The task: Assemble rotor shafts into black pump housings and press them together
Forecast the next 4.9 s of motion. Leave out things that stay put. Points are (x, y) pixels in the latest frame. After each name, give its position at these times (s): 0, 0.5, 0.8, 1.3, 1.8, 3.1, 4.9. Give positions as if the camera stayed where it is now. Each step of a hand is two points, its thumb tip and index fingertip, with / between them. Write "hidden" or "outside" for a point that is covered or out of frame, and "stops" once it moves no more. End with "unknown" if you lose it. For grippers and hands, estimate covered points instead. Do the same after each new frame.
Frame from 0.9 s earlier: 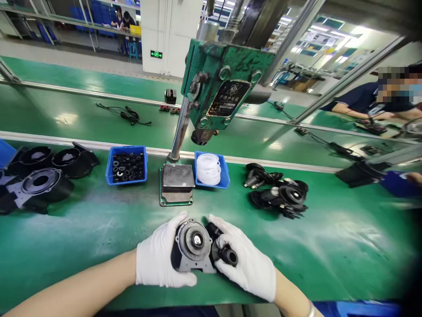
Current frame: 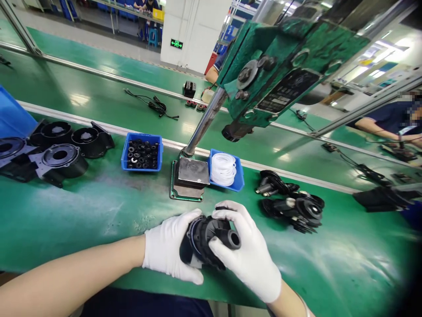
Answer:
black pump housing with fitted rotor: (195, 243) (191, 244) (190, 244) (190, 246) (200, 253) (219, 168) (241, 237)
black pump cover with spouts: (218, 240) (199, 229) (198, 229) (198, 230) (226, 244) (236, 152) (266, 230)
left hand: (202, 287)/(204, 216) (203, 280)/(206, 223) (203, 280)/(205, 223) (204, 281)/(204, 222) (199, 267)/(212, 224) (212, 176)/(210, 138) (222, 234)/(215, 167)
right hand: (216, 235)/(216, 219) (204, 234)/(209, 217) (204, 234)/(209, 217) (203, 236)/(208, 216) (202, 230)/(216, 195) unknown

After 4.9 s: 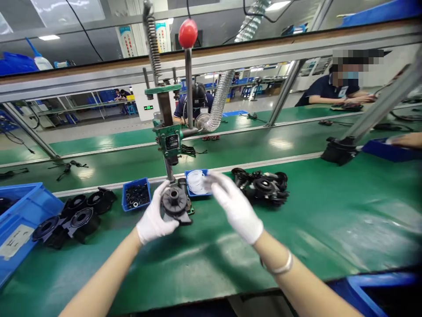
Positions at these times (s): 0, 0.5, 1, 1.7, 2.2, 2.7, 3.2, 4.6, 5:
black pump housing with fitted rotor: (177, 210) (192, 223) (205, 235) (226, 234) (332, 185) (345, 163) stops
black pump cover with spouts: (174, 198) (189, 210) (201, 221) (228, 221) (338, 175) (347, 154) stops
rotor shaft with black impeller: hidden hidden hidden hidden hidden hidden (252, 188) (264, 200) (250, 221)

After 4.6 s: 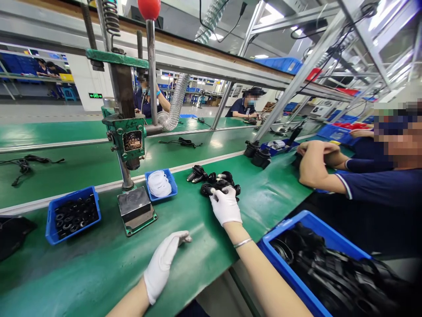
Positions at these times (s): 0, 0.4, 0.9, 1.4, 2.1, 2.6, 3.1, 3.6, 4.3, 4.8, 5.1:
rotor shaft with black impeller: (218, 193) (209, 214) (167, 231) (146, 227) (149, 232) (148, 232) (148, 233) (151, 236) (155, 231) (154, 227) (155, 222)
left hand: (177, 239)/(188, 235) (179, 240)/(189, 236) (170, 239)/(168, 230) (136, 226)/(138, 228) (139, 230)/(142, 232) (141, 231)/(143, 232) (139, 231)/(141, 232) (145, 235)/(147, 239) (111, 236)/(106, 245) (77, 208)/(73, 207) (113, 218)/(114, 211)
right hand: (212, 198)/(212, 197) (203, 206)/(202, 193) (168, 208)/(156, 208) (152, 214)/(147, 237) (152, 214)/(146, 232) (157, 219)/(148, 218) (153, 235)/(149, 222) (159, 240)/(153, 230) (162, 235)/(159, 229) (160, 230)/(158, 221) (161, 225)/(164, 216)

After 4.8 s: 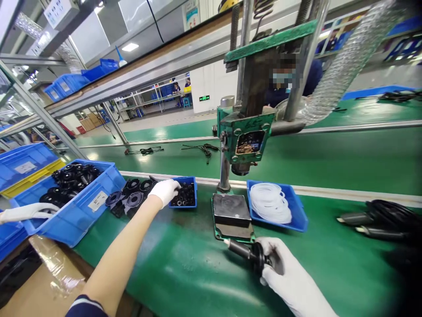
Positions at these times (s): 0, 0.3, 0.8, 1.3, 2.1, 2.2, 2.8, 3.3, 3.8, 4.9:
small black rubber cap: hidden (214, 216) (231, 237) (224, 236) (224, 237) (225, 237) (223, 242) (223, 242) (227, 237) (231, 233)
left hand: (183, 192)/(181, 190) (208, 217)/(208, 209) (228, 237)/(227, 228) (225, 234)/(223, 236) (225, 234)/(224, 231) (225, 234)/(224, 233) (223, 233)/(223, 238) (226, 235)/(223, 237) (230, 245)/(224, 219) (146, 215)/(141, 208)
right hand: (263, 268)/(261, 254) (266, 264)/(273, 255) (268, 266)/(275, 255) (269, 266)/(275, 257) (266, 267)/(268, 253) (265, 265)/(269, 253) (268, 278)/(268, 263) (267, 280)/(266, 266) (259, 262)/(269, 257) (258, 256)/(269, 248)

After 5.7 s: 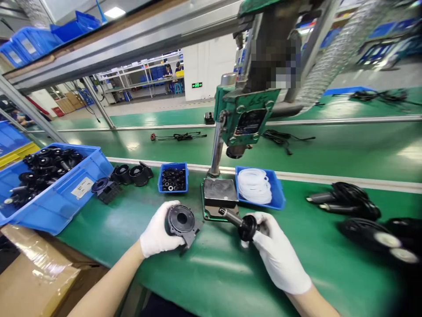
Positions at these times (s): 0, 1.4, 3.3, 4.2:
rotor shaft with black impeller: (242, 225) (240, 265) (238, 240) (234, 245)
black pump housing: (183, 225) (189, 248) (233, 243) (233, 251)
small black rubber cap: (222, 211) (210, 247) hidden hidden
left hand: (181, 238)/(178, 203) (171, 219)/(181, 216) (242, 265)/(240, 224) (234, 269)/(216, 213)
right hand: (247, 224)/(255, 223) (251, 273)/(269, 273) unknown

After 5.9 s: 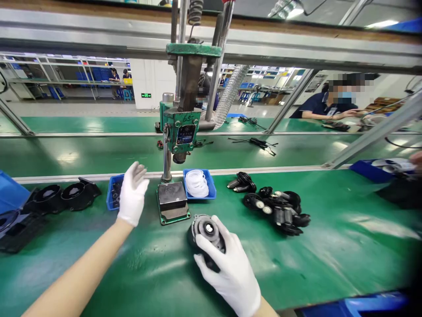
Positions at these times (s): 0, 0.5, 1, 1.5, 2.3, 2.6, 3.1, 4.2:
rotor shaft with black impeller: (209, 229) (201, 234) (189, 235) (190, 233) (194, 235) (195, 233) (194, 237) (196, 239)
black pump housing: (206, 240) (201, 241) (189, 242) (191, 242) (195, 243) (196, 242) (195, 245) (196, 246)
green manual arbor press: (181, 132) (173, 133) (165, 134) (162, 134) (179, 134) stops
right hand: (204, 251)/(195, 237) (196, 259)/(191, 240) (184, 266)/(180, 241) (185, 264)/(183, 242) (217, 237)/(217, 211) (232, 226)/(219, 225) unknown

